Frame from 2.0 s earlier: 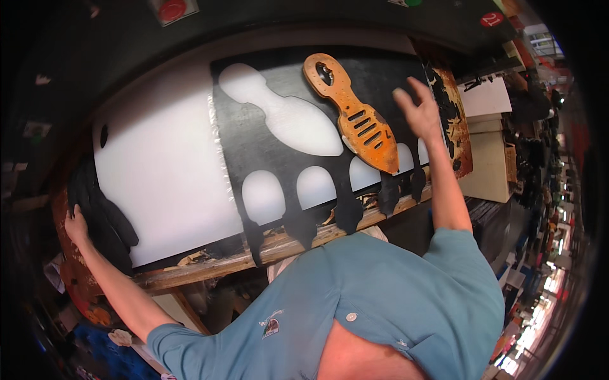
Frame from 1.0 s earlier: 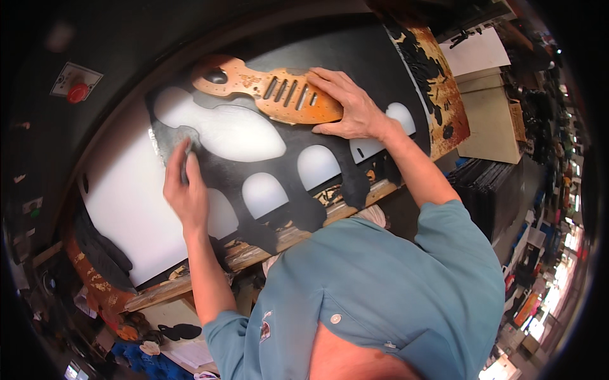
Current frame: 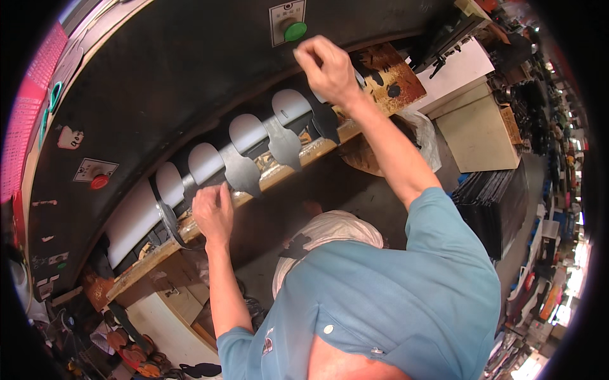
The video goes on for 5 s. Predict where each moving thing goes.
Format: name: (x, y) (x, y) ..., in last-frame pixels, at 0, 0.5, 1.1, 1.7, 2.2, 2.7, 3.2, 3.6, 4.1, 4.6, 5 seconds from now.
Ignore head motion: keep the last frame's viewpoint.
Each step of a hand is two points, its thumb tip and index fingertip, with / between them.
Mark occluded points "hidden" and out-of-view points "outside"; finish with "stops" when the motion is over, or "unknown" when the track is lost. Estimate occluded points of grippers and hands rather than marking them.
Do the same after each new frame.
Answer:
orange sole-shaped cutting die: hidden hidden (234, 95) (189, 125) (212, 88) (202, 111) (234, 102) (219, 99) stops
black slotted sole piece: hidden hidden hidden hidden hidden (209, 122) (180, 154) (185, 153) (175, 156) (103, 248) hidden
left hand: (224, 185)/(221, 192) (230, 183)/(224, 192) (236, 189)/(229, 200) (174, 143)/(163, 135) (193, 133)/(176, 124) (213, 162)/(213, 147) (162, 187)/(167, 179) (175, 153)/(182, 150) (167, 160)/(169, 158) (88, 247)/(81, 249) (149, 174)/(146, 163)
right hand: (298, 55)/(302, 55) (297, 130)/(302, 129) (300, 135)/(305, 134) (217, 147)/(197, 119) (229, 112)/(228, 91) (215, 125)/(217, 118) (253, 135)/(254, 100) (189, 124)/(190, 105) (206, 83)/(204, 91) (279, 63)/(290, 52) (255, 139)/(258, 96)

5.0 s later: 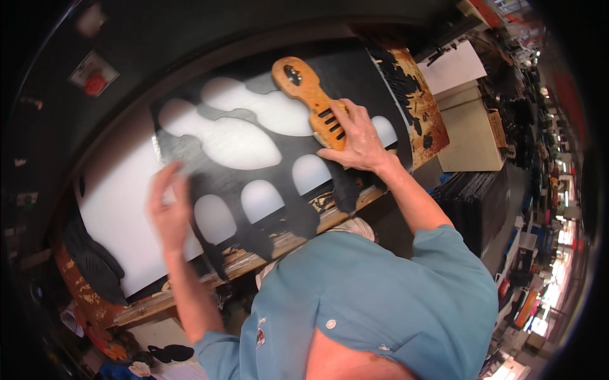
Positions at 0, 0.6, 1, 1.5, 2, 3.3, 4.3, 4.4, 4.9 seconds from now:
orange sole-shaped cutting die: (316, 103) (344, 82) (301, 100) (306, 103) (301, 106) hidden (317, 120) (317, 120) (218, 178)
black sheet with cutouts: (290, 147) (283, 167) (234, 204) stops
left hand: (180, 183)/(176, 167) (285, 178)/(276, 172) (227, 145)/(218, 127) (224, 125)/(216, 104) (215, 128)/(213, 109) (292, 203)/(290, 203) (287, 209)/(286, 210) (274, 219)/(274, 219) (182, 192)/(169, 180)
right hand: (323, 152)/(334, 104) (359, 131)/(351, 87) (328, 134)/(306, 101) (349, 101)/(347, 88) (342, 135)/(339, 92) (387, 129)/(387, 129) (357, 165)/(360, 164) (342, 170)/(345, 170) (255, 191)/(228, 164)

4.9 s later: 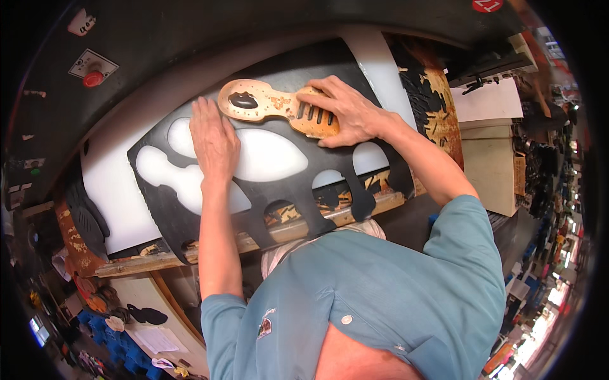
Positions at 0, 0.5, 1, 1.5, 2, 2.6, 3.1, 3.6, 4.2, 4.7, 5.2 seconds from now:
orange sole-shaped cutting die: (285, 106) (333, 84) (318, 116) (347, 103) (351, 90) (352, 88) (347, 87) (281, 115) stops
black slotted sole piece: hidden hidden (309, 120) (227, 146) (177, 145) (92, 208) hidden hidden hidden hidden hidden
stack of black sole pieces: (88, 217) (88, 217) (88, 217) (88, 217) (88, 217) (88, 217) (81, 224) (76, 231) (63, 237) (60, 233) (57, 243)
left hand: (221, 118)/(209, 98) (243, 127)/(221, 111) (328, 191)/(314, 149) (201, 190)/(208, 176) (164, 180)/(163, 170) (83, 224)/(84, 237) (79, 232)/(85, 241) (79, 234)/(85, 226) (66, 246)/(61, 235) (82, 250)/(66, 239) (78, 263)/(58, 249)
right hand: (325, 140)/(301, 95) (355, 125)/(340, 88) (327, 149)/(320, 118) (355, 139)/(359, 102) (356, 131)/(370, 97) (363, 124)/(376, 93) (359, 117)/(373, 89) (102, 205)/(99, 181) (75, 237)/(71, 209) (85, 244)/(84, 211) (87, 267)/(72, 235)

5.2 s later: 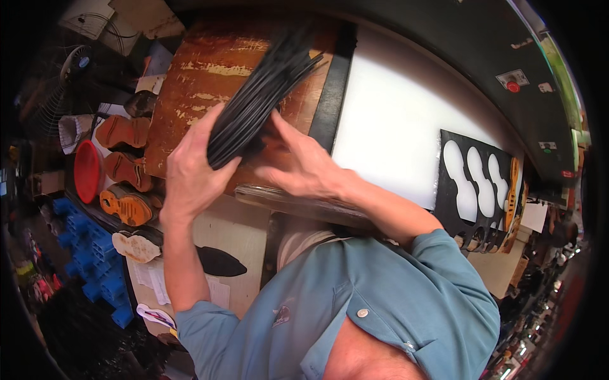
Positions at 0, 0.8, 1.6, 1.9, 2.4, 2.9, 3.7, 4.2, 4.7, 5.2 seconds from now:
stack of black sole pieces: (259, 97) (222, 93) (213, 94) (211, 93) (204, 94) (205, 101) (228, 102) (229, 101) (229, 103) (215, 104)
black slotted sole piece: hidden (245, 119) (245, 119) (245, 119) (262, 146) (218, 124) hidden hidden hidden hidden
left hand: (234, 156)/(218, 106) (207, 144)/(183, 104) (192, 146)/(168, 116) (194, 141)/(167, 117) (194, 136)/(167, 115) (202, 149)/(166, 106) (192, 153)/(169, 115) (201, 149)/(173, 109) (206, 157)/(183, 114) (204, 151)/(180, 101)
right hand: (267, 174)/(268, 112) (276, 92)/(239, 57) (262, 80)/(244, 31) (290, 90)/(282, 36) (326, 128)/(324, 121) (252, 106)/(246, 95) (264, 49)/(259, 44) (270, 57)/(263, 53) (251, 66)/(251, 56) (239, 74)/(242, 55)

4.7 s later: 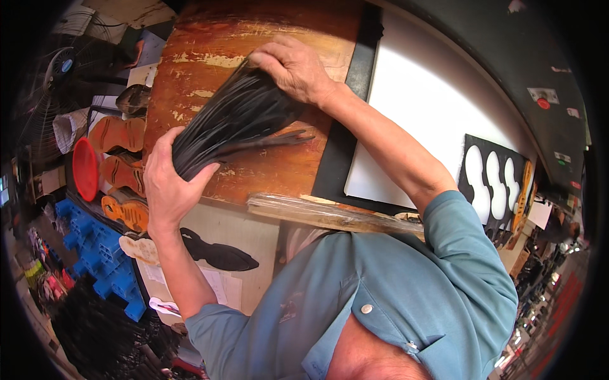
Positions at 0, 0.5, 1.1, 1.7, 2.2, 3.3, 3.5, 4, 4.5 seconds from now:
stack of black sole pieces: (236, 114) (224, 114) (233, 120) (231, 120) (244, 122) (298, 143) (281, 128) (262, 117) (248, 109)
black slotted sole piece: hidden hidden hidden (282, 93) (238, 85) hidden hidden hidden hidden
left hand: (211, 167)/(180, 122) (209, 163)/(174, 110) (209, 162)/(174, 119) (204, 162)/(170, 118) (200, 162)/(178, 123) (246, 163)/(236, 127) (234, 163)/(217, 121) (232, 163)/(210, 112) (221, 155)/(197, 114)
right hand: (258, 59)/(257, 44) (245, 72)/(246, 44) (258, 52)/(263, 38) (327, 74)/(322, 61) (297, 61)/(295, 33) (302, 122)/(285, 94) (335, 170)/(318, 70) (295, 146)/(301, 47) (287, 118)/(273, 56)

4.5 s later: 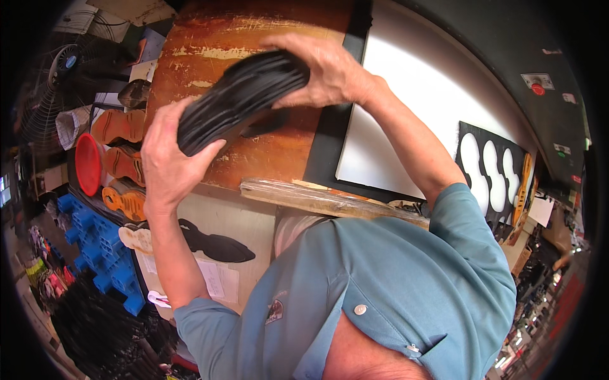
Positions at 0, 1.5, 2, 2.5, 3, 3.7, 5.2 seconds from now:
stack of black sole pieces: (240, 95) (193, 111) (194, 119) (194, 119) (194, 119) (194, 119) (212, 132)
black slotted sole piece: hidden (223, 141) (249, 159) (305, 153) (328, 155) (245, 102) hidden
left hand: (215, 139)/(192, 99) (194, 150)/(161, 111) (200, 159)/(166, 116) (186, 150)/(151, 137) (302, 197)/(294, 166) (270, 158)/(231, 123) (208, 166)/(170, 134)
right hand: (278, 104)/(263, 45) (250, 113)/(250, 113) (317, 120)/(308, 106) (330, 96)/(297, 79) (360, 148)/(325, 136) (280, 48)/(249, 58) (265, 117)/(229, 84)

